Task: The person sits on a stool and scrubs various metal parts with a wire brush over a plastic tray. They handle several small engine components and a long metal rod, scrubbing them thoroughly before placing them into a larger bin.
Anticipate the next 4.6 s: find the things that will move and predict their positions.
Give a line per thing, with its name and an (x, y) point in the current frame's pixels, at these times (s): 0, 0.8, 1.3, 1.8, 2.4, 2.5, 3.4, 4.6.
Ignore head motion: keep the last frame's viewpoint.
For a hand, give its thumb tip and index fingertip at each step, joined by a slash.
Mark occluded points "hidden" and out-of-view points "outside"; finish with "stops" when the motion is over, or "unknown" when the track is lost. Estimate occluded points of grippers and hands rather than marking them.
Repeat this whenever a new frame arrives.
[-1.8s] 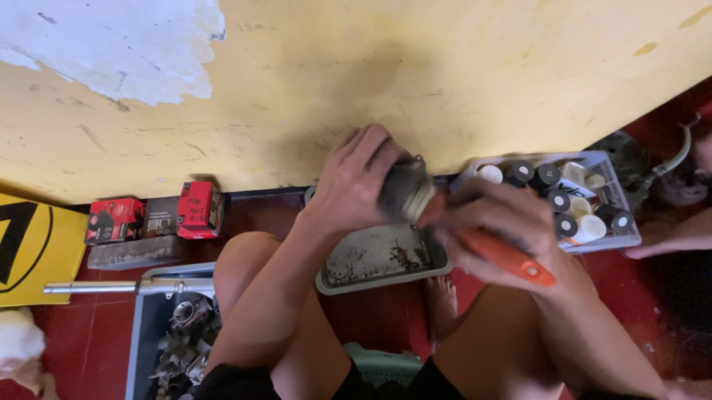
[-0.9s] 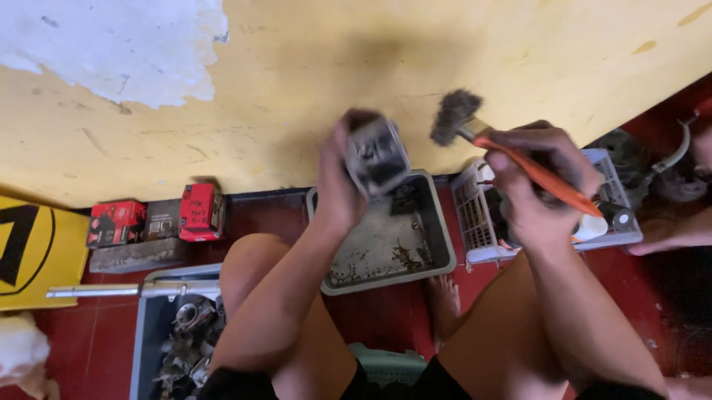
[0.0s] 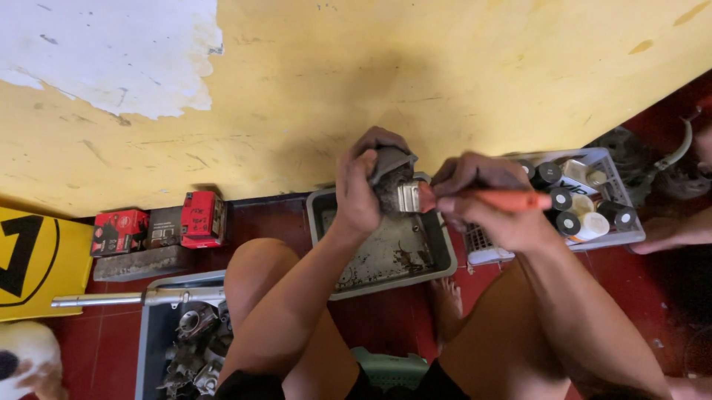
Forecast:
orange-handled brush: (462, 200) (438, 211) (480, 206) (502, 216) (418, 209) (444, 202) (512, 173) (477, 203)
silver carburetor float bowl: (392, 172) (381, 169) (375, 174) (383, 181) (354, 168) (348, 165) (372, 139) (401, 171)
left hand: (376, 149)/(411, 151) (370, 130)/(395, 150) (367, 129)/(385, 150) (369, 132)/(392, 154) (335, 115)/(362, 144) (326, 116)/(355, 139) (348, 109)/(388, 100) (386, 153)/(411, 152)
right hand: (445, 202)/(449, 200) (405, 212)/(400, 205) (451, 207)/(442, 196) (468, 204)/(469, 196) (400, 217)/(413, 213) (412, 201)/(414, 195) (488, 159)/(489, 156) (443, 198)/(444, 192)

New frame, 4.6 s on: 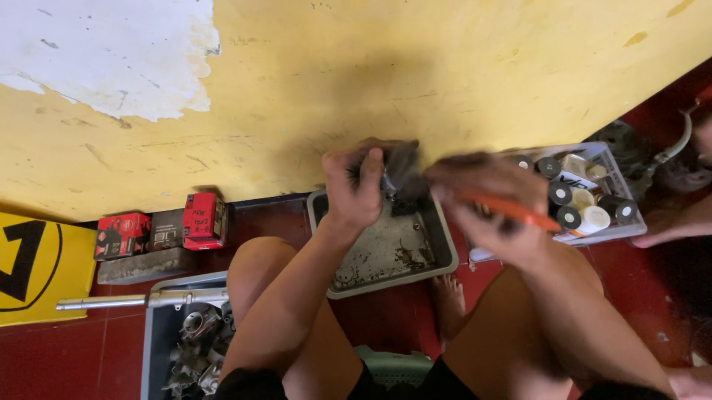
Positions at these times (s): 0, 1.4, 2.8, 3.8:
orange-handled brush: (473, 197) (515, 156) (454, 191) (469, 204)
silver carburetor float bowl: (397, 167) (371, 148) (387, 164) (382, 172)
left hand: (381, 150)/(407, 149) (344, 112)/(388, 113) (372, 134)/(379, 135) (370, 153)/(376, 140)
right hand: (439, 192)/(439, 186) (473, 142)/(493, 132) (414, 181)/(420, 174) (431, 187)/(431, 181)

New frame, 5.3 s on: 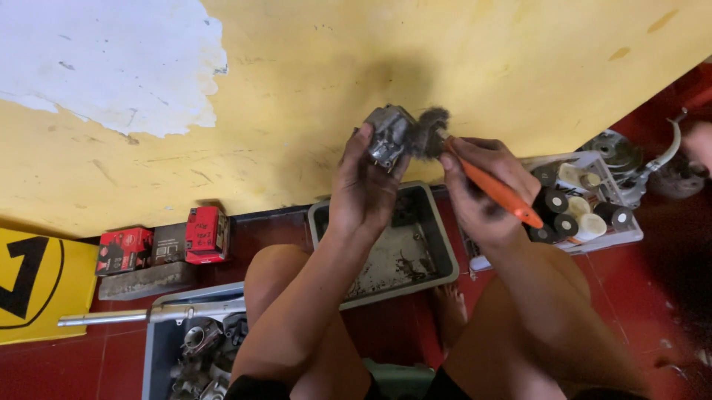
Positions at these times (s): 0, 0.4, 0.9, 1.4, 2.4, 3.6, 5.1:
orange-handled brush: (476, 173) (494, 176) (525, 181) (554, 169) (511, 181) (535, 164) (450, 235)
silver carburetor float bowl: (389, 136) (409, 129) (420, 136) (411, 143) (415, 156) (382, 130) (412, 188)
left hand: (368, 123)/(376, 118) (393, 135)/(386, 113) (421, 153)/(394, 127) (424, 168)/(388, 131) (432, 176)/(403, 135) (371, 137)/(367, 104) (390, 170)/(417, 160)
right hand: (441, 153)/(447, 147) (455, 161)/(466, 162) (484, 155)/(498, 154) (535, 146)/(551, 141) (464, 165)/(477, 168) (499, 141)/(512, 142) (415, 216)/(415, 208)

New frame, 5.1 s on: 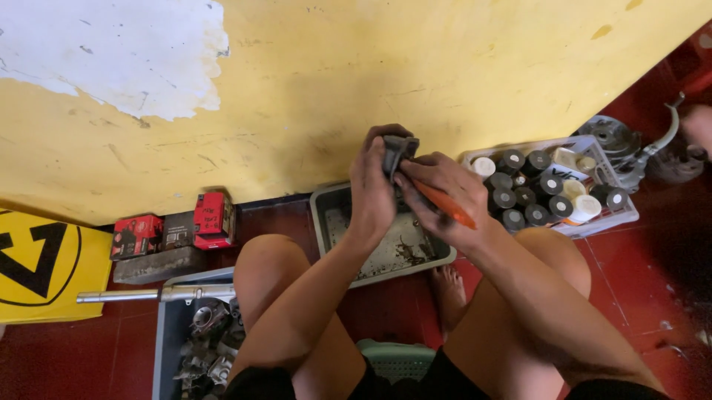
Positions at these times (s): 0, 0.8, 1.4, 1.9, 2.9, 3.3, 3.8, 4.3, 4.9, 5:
orange-handled brush: (432, 193) (459, 175) (448, 159) (404, 154) (354, 182) (446, 134) (479, 140) (458, 142) (465, 155) (447, 170)
silver carburetor float bowl: (398, 156) (401, 153) (397, 145) (332, 167) hidden hidden hidden hidden (229, 324) (229, 324)
grimy dark gray carburetor float bowl: hidden hidden hidden hidden hidden hidden hidden (361, 216) (378, 172) (372, 178)
left hand: (377, 138)/(403, 130) (364, 123)/(397, 118) (364, 120)/(399, 119) (313, 149)/(336, 143) (295, 269)/(282, 247) (238, 252)/(217, 243) (397, 175)/(384, 166) (370, 223)/(352, 210) (354, 168)/(386, 157) (345, 171)/(381, 164)
right hand: (400, 178)/(399, 169) (414, 164)/(415, 152) (400, 158)/(407, 150) (386, 160)/(391, 151) (333, 189)/(344, 193) (467, 113)/(482, 131) (461, 137)/(462, 143) (446, 139)/(447, 145) (435, 156)/(453, 146) (417, 171)/(429, 166)

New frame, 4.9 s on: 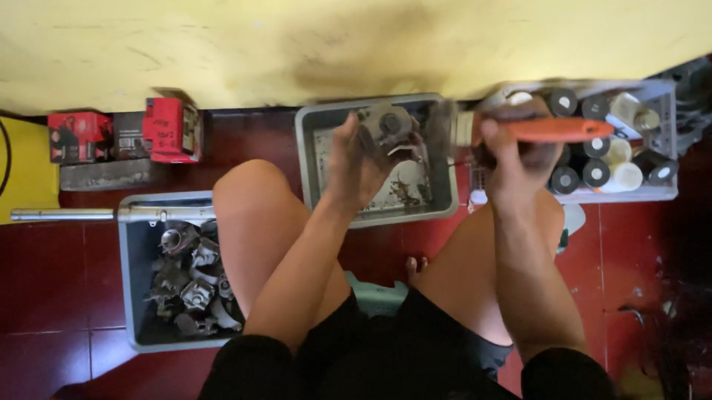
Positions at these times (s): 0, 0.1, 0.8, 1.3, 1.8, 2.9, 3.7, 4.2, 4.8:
orange-handled brush: (517, 130) (489, 156) (446, 171) (433, 177) (490, 141) (381, 177) (396, 189) (417, 198) (367, 206)
grimy dark gray carburetor float bowl: (388, 129) (379, 133) (360, 165) (356, 171) (335, 143) (340, 141) (347, 152) (359, 158) (330, 158)
left hand: (355, 121)/(403, 106) (343, 119)/(393, 112) (348, 165)/(366, 130) (334, 165)/(366, 132) (308, 128)/(344, 127) (331, 136)/(319, 122) (323, 133)/(347, 119) (337, 137)/(365, 126) (303, 140)/(325, 128)
right hand: (474, 122)/(505, 110) (445, 148)/(464, 142) (416, 158)/(428, 156) (401, 168)/(412, 165) (462, 116)/(479, 128) (349, 175)/(346, 167) (364, 183)/(373, 169) (398, 182)/(408, 175) (424, 223)/(419, 188)

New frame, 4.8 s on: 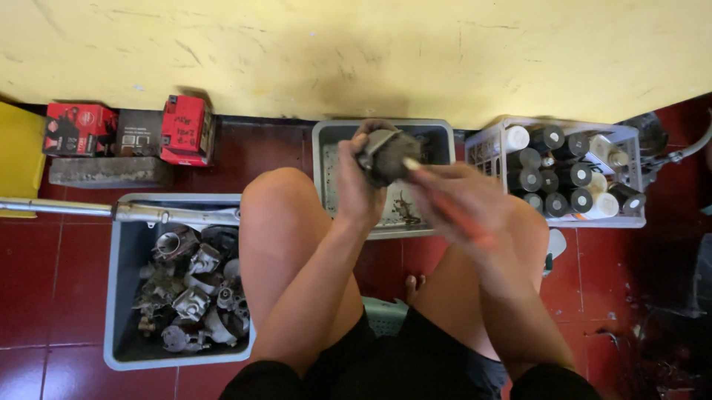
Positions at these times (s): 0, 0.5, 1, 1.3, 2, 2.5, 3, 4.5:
orange-handled brush: (434, 194) (477, 173) (463, 188) (459, 170) (448, 192) (446, 201) (469, 199) (479, 165)
grimy dark gray carburetor float bowl: (382, 156) (340, 151) (373, 173) (381, 151) (385, 167) (386, 157) (396, 164) (382, 165)
left hand: (359, 135)/(380, 127) (317, 130)/(344, 121) (353, 131)/(384, 143) (343, 111)/(367, 121) (360, 119)/(381, 128) (365, 119)/(393, 121) (377, 134)/(406, 120) (358, 148)/(352, 135)
right hand: (492, 211)/(489, 178) (454, 172)/(461, 166) (425, 190)/(436, 187) (428, 161)/(435, 159) (421, 184)/(429, 184) (418, 192)/(428, 202) (431, 187)/(435, 181) (443, 155)/(453, 156)

